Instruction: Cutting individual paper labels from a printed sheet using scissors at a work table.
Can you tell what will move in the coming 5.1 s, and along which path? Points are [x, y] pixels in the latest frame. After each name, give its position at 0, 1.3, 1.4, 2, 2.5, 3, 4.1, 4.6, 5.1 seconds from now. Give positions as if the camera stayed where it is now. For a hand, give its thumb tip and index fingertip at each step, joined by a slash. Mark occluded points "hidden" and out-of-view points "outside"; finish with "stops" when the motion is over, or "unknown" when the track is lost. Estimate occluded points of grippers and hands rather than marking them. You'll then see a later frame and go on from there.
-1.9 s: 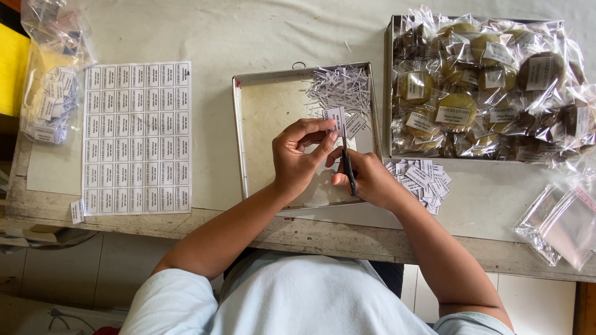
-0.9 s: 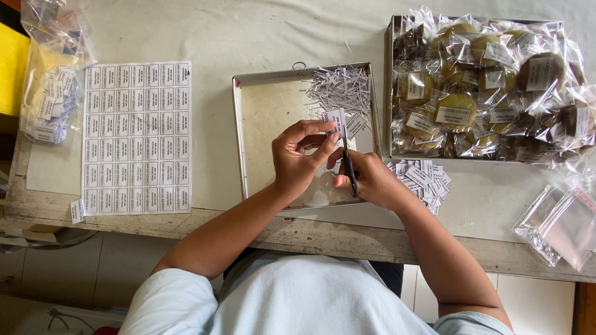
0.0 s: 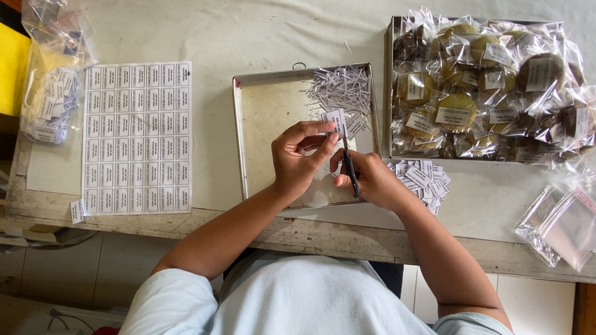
black-handled scissors: [347, 160] [351, 157] [351, 157] [352, 156] [361, 151] [436, 161] [394, 142] [388, 145] [385, 146]
small printed paper label: [356, 125] [356, 125] [356, 125] [356, 125] [356, 125] [356, 125] [356, 125] [353, 146] [353, 146]
left hand: [337, 140]/[334, 126] [340, 143]/[337, 128] [340, 143]/[337, 129] [343, 147]/[341, 132] [341, 143]/[341, 128] [348, 155]/[352, 142] [349, 169]/[348, 143] [341, 177]/[343, 159] [346, 145]/[346, 145]
right hand: [334, 183]/[336, 168] [334, 175]/[340, 174] [334, 175]/[340, 173] [333, 172]/[344, 175] [340, 166]/[345, 159] [418, 172]/[426, 177] [372, 140]/[380, 128] [367, 143]/[373, 129] [357, 146]/[357, 145]

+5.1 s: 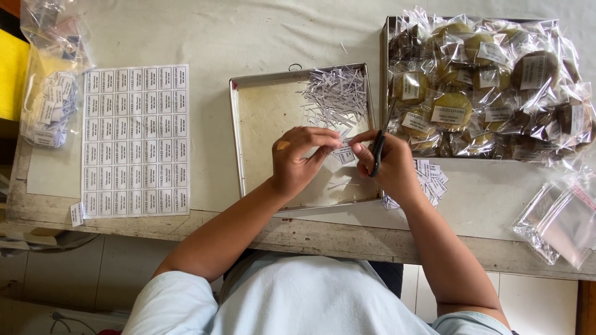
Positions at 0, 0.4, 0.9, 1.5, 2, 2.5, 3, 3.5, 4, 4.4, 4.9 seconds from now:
black-handled scissors: [380, 145] [392, 140] [389, 141] [400, 142] [350, 160] [351, 161] [352, 161] [352, 159] [353, 159] [354, 157] [385, 140]
small printed paper label: [346, 145] [352, 141] [342, 138] [353, 133] [329, 125] [329, 131] [329, 132] [330, 132] [331, 131] [334, 135] [340, 142]
left hand: [342, 145]/[341, 145] [345, 154]/[343, 134] [349, 150]/[339, 123] [335, 137]/[329, 111] [329, 133]/[329, 124] [334, 140]/[332, 129] [334, 141]/[333, 130] [334, 141]/[332, 130] [334, 140]/[332, 130] [336, 144]/[335, 133] [341, 149]/[341, 124]
right hand: [352, 146]/[352, 144] [354, 141]/[356, 146] [349, 145]/[353, 151] [359, 139]/[366, 148] [332, 180]/[333, 157] [332, 184]/[332, 159] [333, 185]/[332, 159] [336, 185]/[335, 166] [335, 184]/[337, 171] [337, 182]/[339, 170] [351, 144]/[354, 138]

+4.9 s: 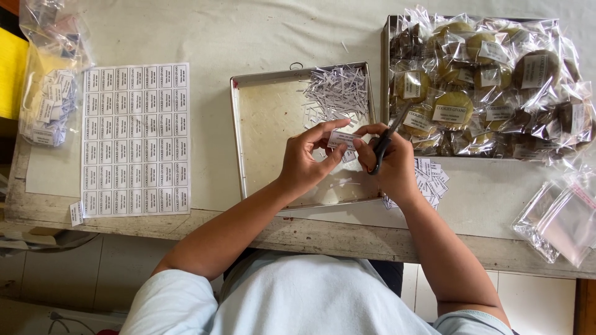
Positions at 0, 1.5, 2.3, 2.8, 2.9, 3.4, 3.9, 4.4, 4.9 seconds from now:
black-handled scissors: [386, 139] [351, 159] [353, 158] [355, 156] [356, 156] [358, 156] [380, 145] [384, 143] [351, 160]
small printed paper label: [344, 140] [333, 121] [338, 126] [341, 129] [342, 130] [346, 133] [346, 139] [347, 140] [331, 126]
left hand: [343, 148]/[343, 123] [334, 138]/[330, 119] [338, 141]/[335, 124] [340, 142]/[338, 127] [341, 144]/[339, 128] [344, 146]/[344, 131] [341, 144]/[347, 130] [339, 140]/[337, 128] [332, 135]/[329, 124]
right hand: [353, 143]/[356, 137] [336, 185]/[335, 168] [337, 183]/[341, 173] [337, 180]/[343, 172] [339, 179]/[345, 171] [341, 176]/[346, 171] [349, 152]/[353, 144] [349, 149]/[357, 147] [333, 182]/[331, 161]

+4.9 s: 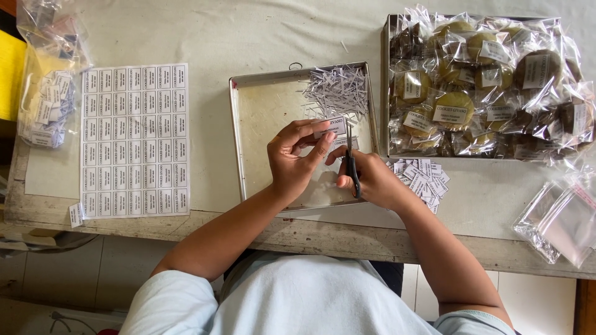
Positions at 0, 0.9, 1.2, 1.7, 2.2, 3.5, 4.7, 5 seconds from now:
right hand: [332, 183]/[331, 162] [338, 186]/[336, 166] [337, 185]/[337, 168] [336, 183]/[338, 171] [336, 182]/[339, 171] [334, 184]/[334, 165] stops

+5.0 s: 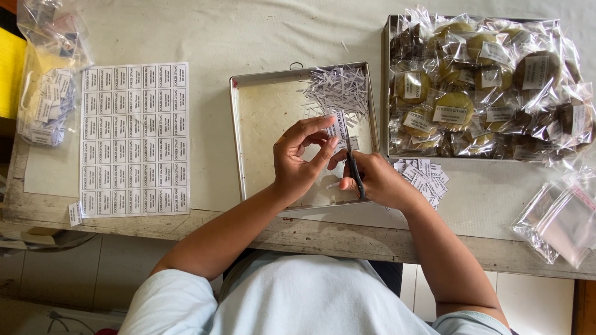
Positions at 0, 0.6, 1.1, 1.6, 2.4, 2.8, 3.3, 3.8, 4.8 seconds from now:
black-handled scissors: [351, 162] [351, 161] [351, 161] [351, 160] [354, 158] [354, 156] [357, 156] [382, 145] [437, 178]
small printed paper label: [335, 126] [335, 126] [336, 126] [335, 125] [340, 128] [341, 131] [345, 133] [351, 140] hidden
left hand: [337, 142]/[332, 120] [336, 144]/[333, 121] [338, 144]/[333, 121] [337, 144]/[332, 121] [341, 145]/[337, 124] [342, 146]/[340, 126] [344, 150]/[345, 129] [349, 154]/[350, 130] [325, 238]/[315, 244]
right hand: [338, 187]/[334, 164] [338, 189]/[332, 167] [338, 189]/[332, 169] [338, 186]/[335, 168] [338, 183]/[338, 170] [337, 180]/[339, 169] [341, 179]/[343, 168] [351, 150]/[354, 145] [410, 179]/[418, 173]

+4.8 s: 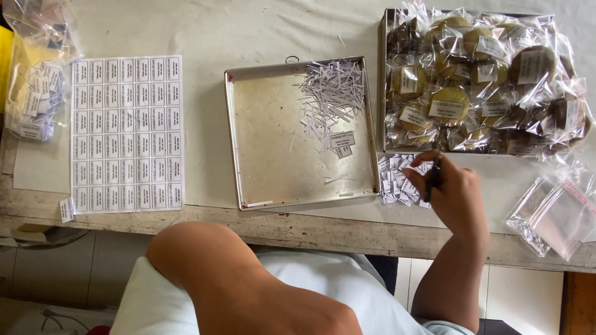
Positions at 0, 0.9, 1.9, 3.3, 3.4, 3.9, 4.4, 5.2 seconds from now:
black-handled scissors: [433, 174] [404, 129] [380, 142] [357, 156] stops
small printed paper label: [342, 140] [342, 140] [343, 142] [343, 125] stops
left hand: [324, 235]/[313, 241] [341, 150]/[338, 129] [337, 140]/[335, 136] [336, 131]/[338, 122] stops
right hand: [406, 175]/[414, 169] [372, 123]/[377, 115] [355, 141]/[361, 134] [341, 179]/[337, 159] [341, 179]/[337, 160] [343, 179]/[338, 159] [343, 180]/[339, 161] [343, 177]/[342, 164]

